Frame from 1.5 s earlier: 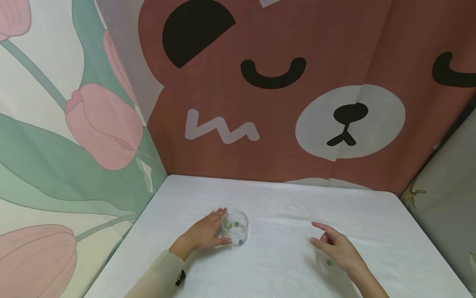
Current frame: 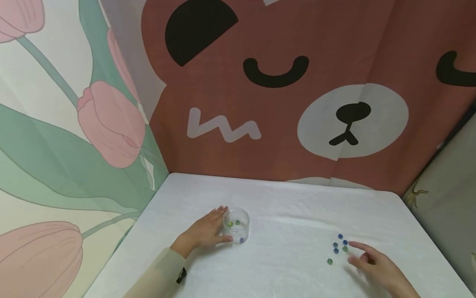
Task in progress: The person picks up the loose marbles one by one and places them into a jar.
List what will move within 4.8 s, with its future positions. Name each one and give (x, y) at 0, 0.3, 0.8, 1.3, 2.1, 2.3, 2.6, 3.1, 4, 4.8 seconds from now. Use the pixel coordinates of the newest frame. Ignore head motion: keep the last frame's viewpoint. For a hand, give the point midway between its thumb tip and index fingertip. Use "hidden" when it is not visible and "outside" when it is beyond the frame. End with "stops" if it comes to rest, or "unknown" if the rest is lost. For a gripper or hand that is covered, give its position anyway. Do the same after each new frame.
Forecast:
green glass marble: (350, 260) (350, 260) (350, 260) (350, 260) (349, 260) (346, 257) (343, 255) (334, 251) (319, 244) (303, 236)
right hand: (352, 252) (348, 259) (346, 262) (347, 264) (348, 260) (346, 257) (342, 254) (334, 251) (319, 244) (304, 237)

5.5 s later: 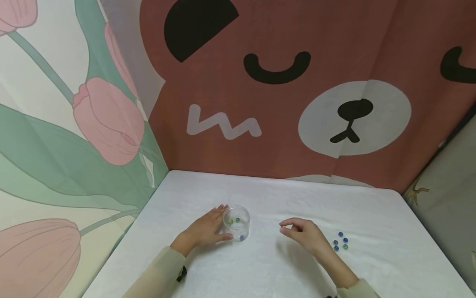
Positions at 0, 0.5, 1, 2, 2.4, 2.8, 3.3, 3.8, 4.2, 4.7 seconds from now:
green glass marble: (282, 227) (267, 220) (254, 214) (241, 216) hidden hidden hidden hidden hidden hidden
right hand: (283, 229) (267, 222) (253, 216) (241, 216) (240, 215) (242, 214) (268, 219) (316, 226) (330, 230) (333, 237)

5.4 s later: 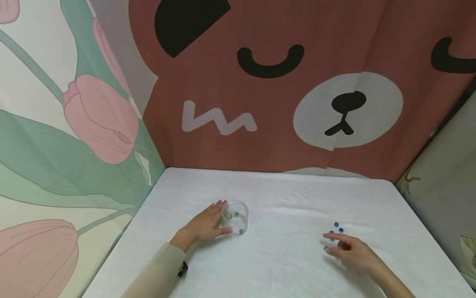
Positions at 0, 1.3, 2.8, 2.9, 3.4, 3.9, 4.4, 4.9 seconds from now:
green glass marble: (326, 248) (327, 249) (312, 238) (310, 237) (304, 234) (297, 230) (285, 224) (273, 220)
right hand: (327, 242) (326, 251) (312, 238) (311, 238) (304, 234) (297, 231) (286, 226) (274, 222)

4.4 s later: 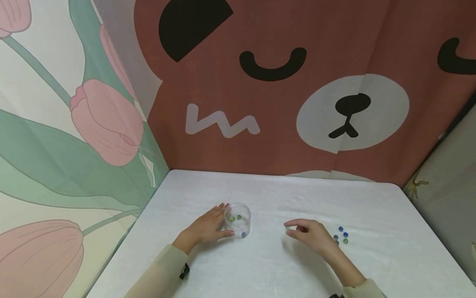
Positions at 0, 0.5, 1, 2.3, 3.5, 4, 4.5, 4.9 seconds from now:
green glass marble: (287, 228) (275, 223) (259, 215) (240, 212) hidden hidden hidden hidden
right hand: (288, 230) (276, 225) (260, 216) (241, 212) (244, 211) (260, 211) (275, 213) (284, 213)

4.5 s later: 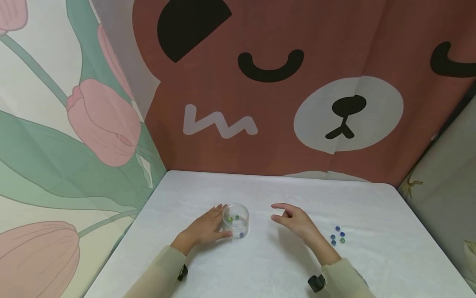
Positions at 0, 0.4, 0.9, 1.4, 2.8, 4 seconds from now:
right hand: (273, 213) (282, 213) (294, 215) (311, 217) (336, 237) (335, 244)

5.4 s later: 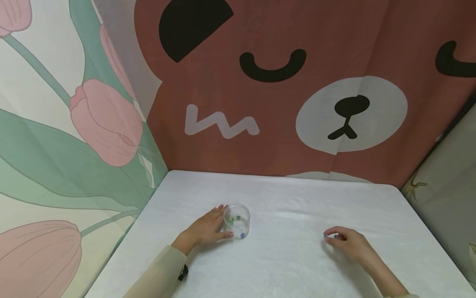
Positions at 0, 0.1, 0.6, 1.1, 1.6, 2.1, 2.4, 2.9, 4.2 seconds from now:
blue glass marble: (326, 237) (324, 235) (315, 232) (306, 227) (297, 224) (289, 221) (284, 219) (273, 217) (251, 212)
right hand: (326, 237) (324, 236) (316, 232) (308, 228) (300, 225) (290, 223) (285, 221) (274, 219) (251, 215)

